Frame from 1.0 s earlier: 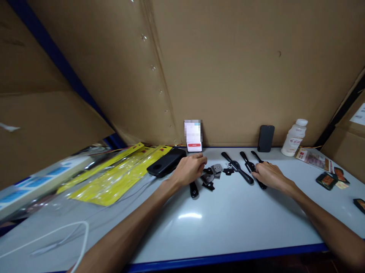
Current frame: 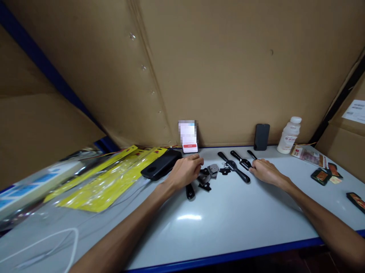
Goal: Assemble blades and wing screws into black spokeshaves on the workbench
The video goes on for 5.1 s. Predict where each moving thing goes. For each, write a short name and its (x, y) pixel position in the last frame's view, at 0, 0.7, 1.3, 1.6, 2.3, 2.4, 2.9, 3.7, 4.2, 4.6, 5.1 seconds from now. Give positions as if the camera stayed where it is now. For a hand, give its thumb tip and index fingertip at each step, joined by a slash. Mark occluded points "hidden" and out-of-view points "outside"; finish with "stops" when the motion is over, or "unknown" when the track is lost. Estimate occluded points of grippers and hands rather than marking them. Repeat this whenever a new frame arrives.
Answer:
black spokeshave: (233, 165) (232, 165) (227, 172) (233, 173) (233, 173) (232, 173) (233, 174) (233, 174) (228, 177) (225, 179) (230, 182)
slotted steel blade: (213, 168) (213, 168) (213, 168) (213, 168) (213, 168) (213, 168) (213, 168) (212, 170) (211, 172) (214, 168) (229, 176)
left hand: (197, 165)/(202, 167) (199, 167)/(203, 170) (216, 178)/(224, 172) (215, 180)/(221, 184) (214, 178)/(220, 175) (214, 178)/(219, 177) (216, 193)/(220, 192) (213, 173)/(213, 169) (212, 175)/(213, 170) (213, 168)/(209, 169) (226, 175)/(225, 175)
right hand: (251, 169)/(254, 172) (240, 174)/(241, 175) (238, 181)/(238, 180) (245, 182)/(246, 182) (240, 180)/(244, 181) (240, 179)/(243, 181) (241, 181)/(245, 183) (241, 181)/(245, 183) (235, 184)/(237, 184) (232, 186)/(235, 186) (239, 185)/(242, 188)

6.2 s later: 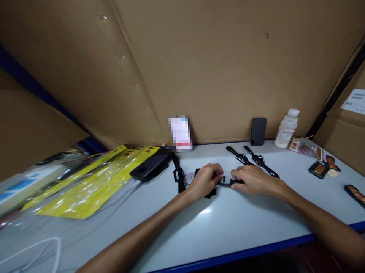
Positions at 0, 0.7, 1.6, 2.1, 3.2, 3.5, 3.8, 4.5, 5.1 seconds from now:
black blade clamp cap: hidden (200, 179) (220, 174) (224, 176) (224, 179) (224, 179) (225, 179) (226, 181) (225, 185)
small silver wing screw: hidden hidden hidden hidden (214, 186) (215, 185) (215, 184) (223, 178) (224, 181)
left hand: (221, 176)/(222, 177) (205, 178)/(208, 181) (223, 175)/(216, 176) (208, 183)/(210, 188) (198, 173)/(202, 177) (208, 188)/(207, 189) (211, 187)/(208, 190) (217, 180)/(216, 186) (216, 185)/(215, 190)
right hand: (235, 185)/(235, 183) (238, 168)/(239, 172) (222, 179)/(228, 185) (225, 172)/(231, 177) (232, 170)/(238, 178) (237, 177)/(246, 182) (235, 191)/(240, 185) (233, 190)/(235, 187) (231, 195)/(233, 190)

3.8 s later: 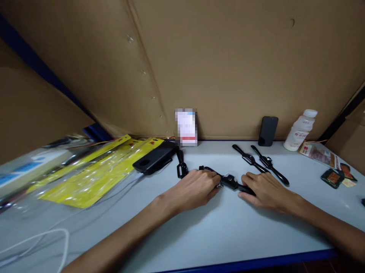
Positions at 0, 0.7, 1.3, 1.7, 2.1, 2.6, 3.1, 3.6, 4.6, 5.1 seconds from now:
black blade clamp cap: (230, 180) (231, 181) (230, 186) stops
small silver wing screw: (220, 184) (228, 178) (229, 181) stops
left hand: (215, 187)/(212, 189) (223, 180)/(221, 186) (221, 185)/(220, 190) (220, 186)/(220, 189) (223, 181)/(222, 187) (221, 183)/(223, 192) (222, 181)/(230, 184) (229, 184)/(231, 183) (225, 181)/(230, 187) (224, 181)/(231, 185)
right hand: (240, 193)/(245, 187) (238, 192)/(241, 189) (237, 198)/(238, 192) (236, 199)/(236, 195) (235, 199)/(237, 196) (236, 198)/(237, 195) (236, 196)/(237, 195) stops

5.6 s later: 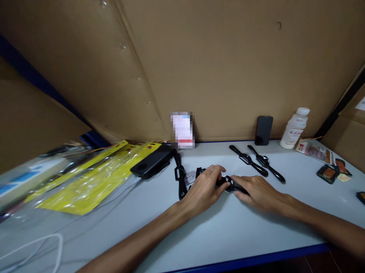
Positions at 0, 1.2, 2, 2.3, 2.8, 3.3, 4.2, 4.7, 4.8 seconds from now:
left hand: (225, 183)/(226, 175) (226, 181)/(226, 177) (228, 183)/(232, 185) (228, 185)/(231, 190) (225, 181)/(227, 178) (227, 179)/(224, 179) (227, 180)/(225, 179) stops

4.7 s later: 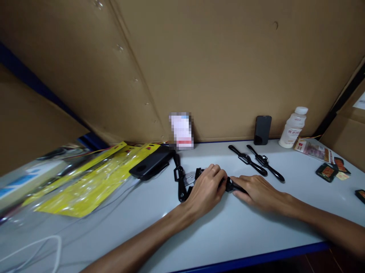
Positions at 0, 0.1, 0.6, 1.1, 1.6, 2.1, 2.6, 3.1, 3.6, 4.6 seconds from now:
left hand: (223, 179)/(226, 181) (222, 179)/(227, 180) (228, 181)/(222, 181) (213, 180)/(227, 180) stops

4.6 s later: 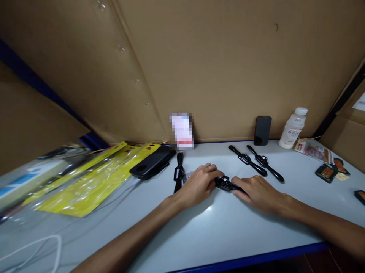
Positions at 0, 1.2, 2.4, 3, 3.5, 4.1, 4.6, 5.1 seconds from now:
left hand: (210, 180)/(225, 178) (228, 178)/(222, 182) (213, 176)/(220, 179) (216, 180)/(227, 184) (213, 181)/(231, 182) (228, 180)/(222, 180) (216, 173)/(222, 177) (219, 176)/(224, 176)
right hand: (236, 192)/(234, 190) (236, 191)/(234, 181) (236, 191)/(230, 179) stops

